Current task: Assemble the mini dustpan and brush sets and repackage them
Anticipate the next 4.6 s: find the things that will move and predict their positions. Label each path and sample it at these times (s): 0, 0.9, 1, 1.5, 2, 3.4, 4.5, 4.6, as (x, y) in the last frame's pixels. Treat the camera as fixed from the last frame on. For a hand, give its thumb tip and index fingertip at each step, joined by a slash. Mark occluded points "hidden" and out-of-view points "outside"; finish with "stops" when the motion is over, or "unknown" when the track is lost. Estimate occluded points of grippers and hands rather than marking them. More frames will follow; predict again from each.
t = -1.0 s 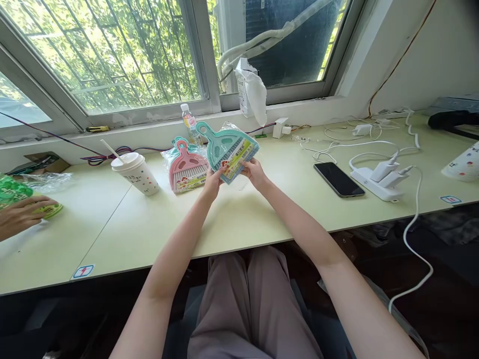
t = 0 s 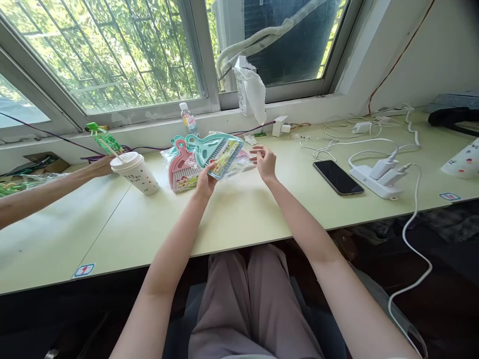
teal mini dustpan: (218, 154) (230, 159) (231, 159) (232, 160) (238, 160) (263, 141) (233, 161) (234, 160)
teal mini brush: (214, 153) (227, 156) (228, 156) (229, 157) (236, 156) (263, 138) (232, 157) (232, 156)
colorful paper label card: (225, 159) (234, 166) (235, 165) (236, 171) (242, 167) (261, 152) (236, 169) (236, 168)
clear plastic packaging bag: (222, 153) (231, 156) (232, 156) (233, 157) (238, 157) (263, 139) (233, 160) (234, 159)
left hand: (214, 164)/(213, 160) (221, 170)/(224, 167) (222, 171)/(225, 168) (226, 173)/(225, 166) (233, 170)/(228, 159) (232, 181)/(235, 173) (223, 174)/(231, 173) (219, 171)/(228, 171)
right hand: (254, 149)/(252, 148) (252, 148)/(252, 151) (252, 149)/(252, 151) (250, 155)/(252, 146) (254, 156)/(256, 150) (273, 157)/(277, 151) (248, 166)/(253, 158) (248, 164)/(254, 157)

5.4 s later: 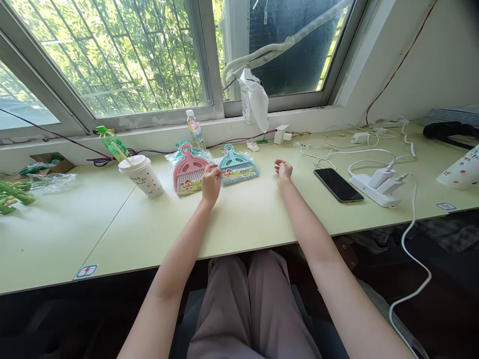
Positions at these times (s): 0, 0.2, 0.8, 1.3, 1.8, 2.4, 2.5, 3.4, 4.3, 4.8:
teal mini dustpan: (238, 167) (238, 167) (237, 167) (239, 169) (242, 169) (247, 164) (245, 165) (225, 166) (233, 168) (242, 182)
teal mini brush: (237, 163) (237, 163) (236, 163) (238, 165) (241, 166) (246, 160) (243, 161) (222, 165) (229, 166) (238, 183)
colorful paper label card: (239, 174) (239, 174) (239, 175) (240, 178) (243, 178) (252, 173) (250, 174) (232, 171) (245, 171) (251, 181)
clear plastic packaging bag: (238, 165) (238, 165) (237, 166) (239, 167) (242, 167) (246, 162) (243, 163) (223, 165) (224, 163) (226, 187)
left hand: (220, 174)/(224, 175) (220, 175)/(225, 175) (219, 178)/(224, 175) (223, 178)/(228, 177) (225, 178)/(229, 177) (224, 174)/(224, 174) (220, 166)/(220, 168) (212, 168)/(208, 168) (202, 161)/(208, 170) (220, 168)/(218, 172)
right hand: (279, 166)/(276, 161) (278, 167)/(274, 162) (255, 167)/(256, 167) (254, 169)/(257, 172) (256, 169)/(257, 165) (266, 156)/(265, 153) (263, 156)/(261, 153) (244, 175)/(242, 176) (244, 167)/(248, 159) (250, 177)/(245, 166)

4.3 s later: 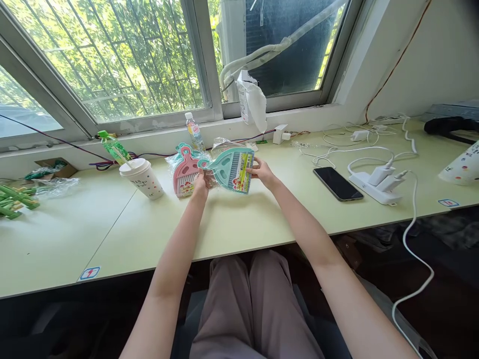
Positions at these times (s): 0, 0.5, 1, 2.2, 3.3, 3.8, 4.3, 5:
teal mini dustpan: (232, 169) (241, 182) (253, 159) (248, 160) (243, 187) (248, 188) (248, 179) (252, 198)
teal mini brush: (228, 168) (237, 183) (249, 157) (243, 158) (241, 185) (245, 185) (265, 183) (288, 181)
colorful paper label card: (243, 172) (250, 181) (261, 162) (255, 163) (306, 169) stops
clear plastic packaging bag: (223, 165) (224, 188) hidden (199, 173) stops
left hand: (202, 162)/(208, 171) (219, 169)/(218, 173) unknown
right hand: (243, 168)/(247, 160) (249, 178)/(244, 166) (263, 160)/(267, 155) (258, 160)/(263, 157) (237, 172)/(242, 174) (241, 174)/(244, 174) unknown

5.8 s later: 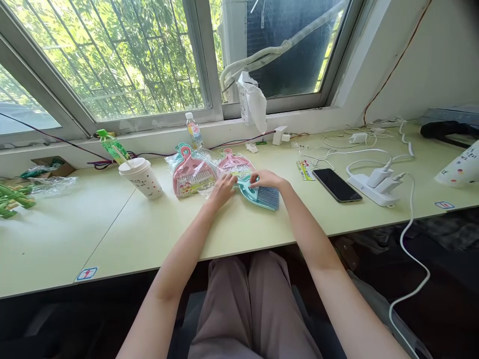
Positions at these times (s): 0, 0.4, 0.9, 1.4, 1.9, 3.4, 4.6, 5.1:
teal mini dustpan: (259, 194) (259, 197) (261, 197) (263, 198) (250, 184) (235, 172) stops
teal mini brush: (257, 192) (257, 194) (260, 194) (261, 195) (247, 179) (233, 169) stops
colorful paper label card: (305, 170) (305, 170) (305, 170) (305, 170) (305, 170) (273, 168) (239, 182) (239, 180)
left hand: (232, 189)/(237, 185) (234, 189)/(242, 187) (234, 190)/(244, 185) (236, 189)/(244, 187) (245, 185)/(239, 169) (232, 182)/(222, 167) (237, 176)/(230, 170) (234, 182)/(226, 171)
right hand: (250, 188)/(251, 185) (243, 191)/(248, 188) (246, 191)/(249, 188) (247, 192)/(250, 188) (246, 163)/(251, 158) (278, 162)/(277, 153) (241, 168)/(239, 164) (241, 172)/(240, 172)

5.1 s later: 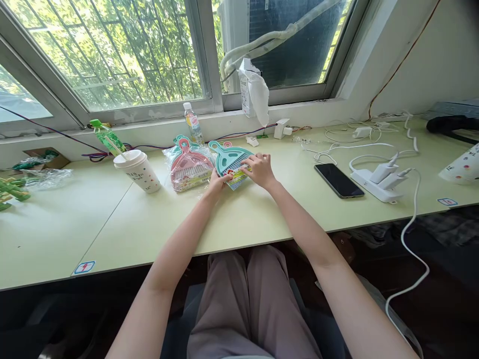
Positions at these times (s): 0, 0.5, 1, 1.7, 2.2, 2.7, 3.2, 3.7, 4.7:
teal mini dustpan: (234, 166) (235, 167) (229, 160) (233, 162) (245, 153) (249, 154) (248, 146) (237, 164) (239, 151)
teal mini brush: (232, 162) (232, 163) (226, 157) (228, 159) (241, 150) (245, 151) (244, 143) (232, 163) (235, 148)
colorful paper label card: (239, 174) (241, 174) (238, 166) (240, 166) (252, 157) (256, 157) (256, 153) (247, 165) (246, 157)
clear plastic packaging bag: (193, 171) (193, 171) (193, 171) (193, 171) (195, 182) (205, 165) (198, 154) (204, 156) (207, 144)
left hand: (234, 176)/(226, 164) (236, 180)/(227, 166) (232, 173)/(221, 161) (231, 173)/(223, 165) (220, 165)/(218, 170) (210, 167)/(211, 168) (204, 165)/(205, 160) (203, 173)/(207, 165) (201, 157)/(182, 145)
right hand: (241, 166)/(240, 165) (248, 160)/(246, 156) (240, 162)/(242, 158) (243, 162)/(244, 161) (253, 158)/(256, 155) (258, 159)/(259, 155) (256, 152)/(259, 149) (249, 164)/(247, 158) (246, 156)/(250, 153)

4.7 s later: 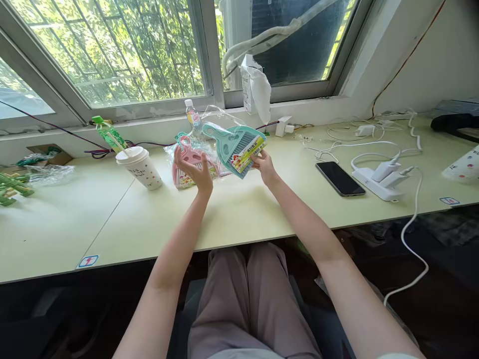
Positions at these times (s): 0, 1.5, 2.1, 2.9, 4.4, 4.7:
clear plastic packaging bag: (209, 140) (232, 143) (233, 147) stops
left hand: (202, 154)/(183, 141) (243, 165)/(246, 163) (235, 164)/(226, 155) (239, 167)/(228, 155) (237, 168)/(227, 156) (236, 165)/(229, 156)
right hand: (247, 153)/(251, 150) (247, 154)/(251, 153) (242, 160)/(247, 157) stops

